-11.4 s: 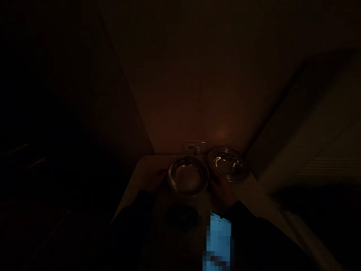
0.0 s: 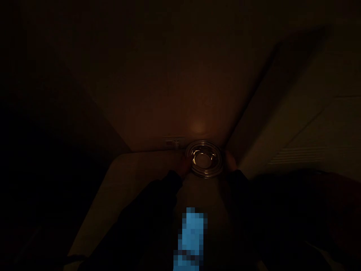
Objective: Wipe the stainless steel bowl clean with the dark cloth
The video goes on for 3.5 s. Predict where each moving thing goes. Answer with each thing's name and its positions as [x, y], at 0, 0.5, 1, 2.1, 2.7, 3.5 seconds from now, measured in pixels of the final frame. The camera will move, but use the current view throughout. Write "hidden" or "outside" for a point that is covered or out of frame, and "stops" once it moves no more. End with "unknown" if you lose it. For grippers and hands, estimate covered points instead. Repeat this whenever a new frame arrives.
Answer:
dark cloth: hidden hidden hidden [155, 213] [150, 194] [148, 196]

